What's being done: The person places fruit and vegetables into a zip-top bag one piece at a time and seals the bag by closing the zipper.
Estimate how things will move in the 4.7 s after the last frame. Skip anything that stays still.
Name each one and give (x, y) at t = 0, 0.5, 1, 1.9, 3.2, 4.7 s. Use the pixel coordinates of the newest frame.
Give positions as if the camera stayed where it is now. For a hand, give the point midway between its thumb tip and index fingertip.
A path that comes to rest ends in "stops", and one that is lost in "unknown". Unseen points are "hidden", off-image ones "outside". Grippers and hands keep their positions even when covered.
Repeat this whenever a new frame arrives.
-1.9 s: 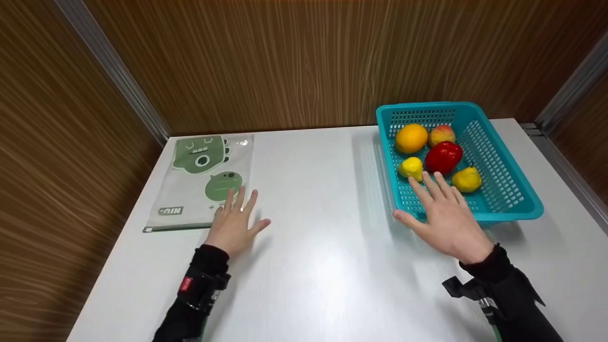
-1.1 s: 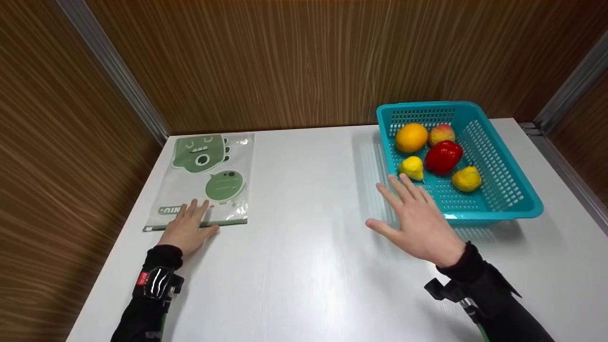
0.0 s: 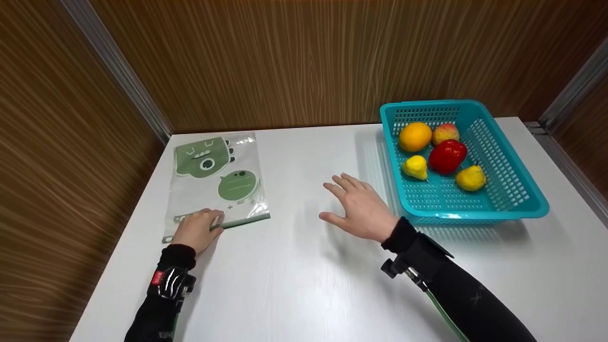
clear zip-top bag with green print: (215, 182) (221, 186) (228, 192) (240, 198) (252, 194) (257, 192)
left hand: (228, 220) (239, 224) (260, 223) (289, 215) (288, 211) (266, 191)
right hand: (328, 198) (326, 200) (309, 200) (305, 195) (313, 194) (318, 202)

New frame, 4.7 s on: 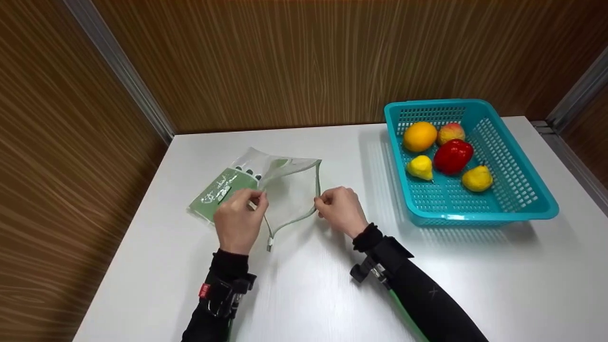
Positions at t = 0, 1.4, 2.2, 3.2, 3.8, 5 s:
right hand: (322, 203) (320, 203) (330, 196) (398, 171) (455, 152) (470, 183)

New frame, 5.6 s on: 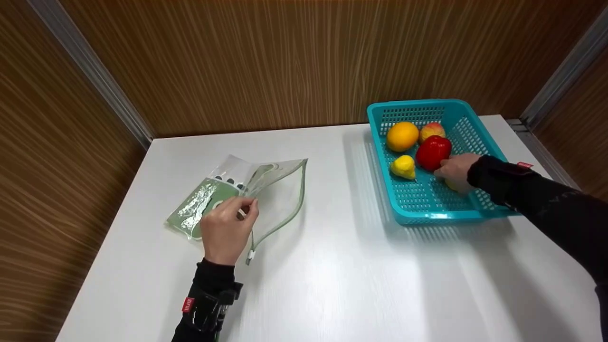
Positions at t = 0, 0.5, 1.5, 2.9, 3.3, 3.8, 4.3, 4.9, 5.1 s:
yellow pear: (454, 180) (456, 181) (434, 158) (343, 183) (318, 192) (291, 203) (281, 203) (269, 204) (266, 202)
right hand: (455, 183) (456, 184) (429, 163) (339, 183) (314, 191) (288, 201) (281, 202) (273, 205) (269, 205)

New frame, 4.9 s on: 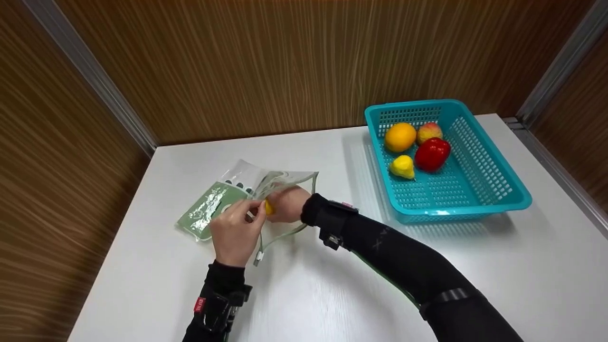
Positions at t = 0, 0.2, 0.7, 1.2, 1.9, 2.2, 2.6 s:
right hand: (276, 208) (272, 207) (271, 209) (272, 201) (299, 213) (317, 203) (346, 182)

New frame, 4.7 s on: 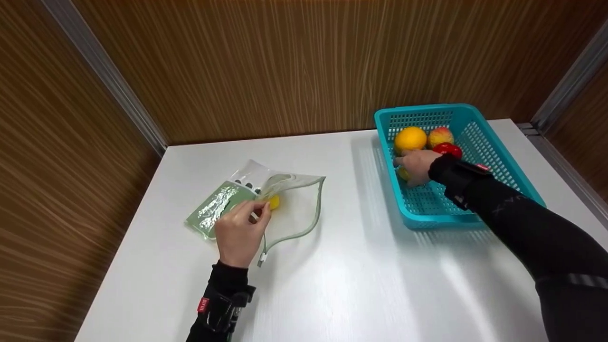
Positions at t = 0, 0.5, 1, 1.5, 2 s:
yellow pear: (409, 172) (409, 174) (409, 174) (414, 167) (413, 160)
right hand: (405, 175) (410, 178) (411, 177) (414, 171) (412, 164)

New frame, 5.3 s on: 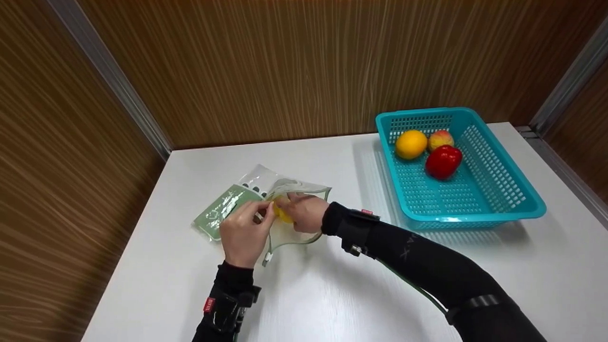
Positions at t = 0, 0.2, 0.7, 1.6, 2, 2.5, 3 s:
right hand: (292, 211) (292, 211) (290, 209) (307, 222) (329, 215) (373, 180) (419, 150)

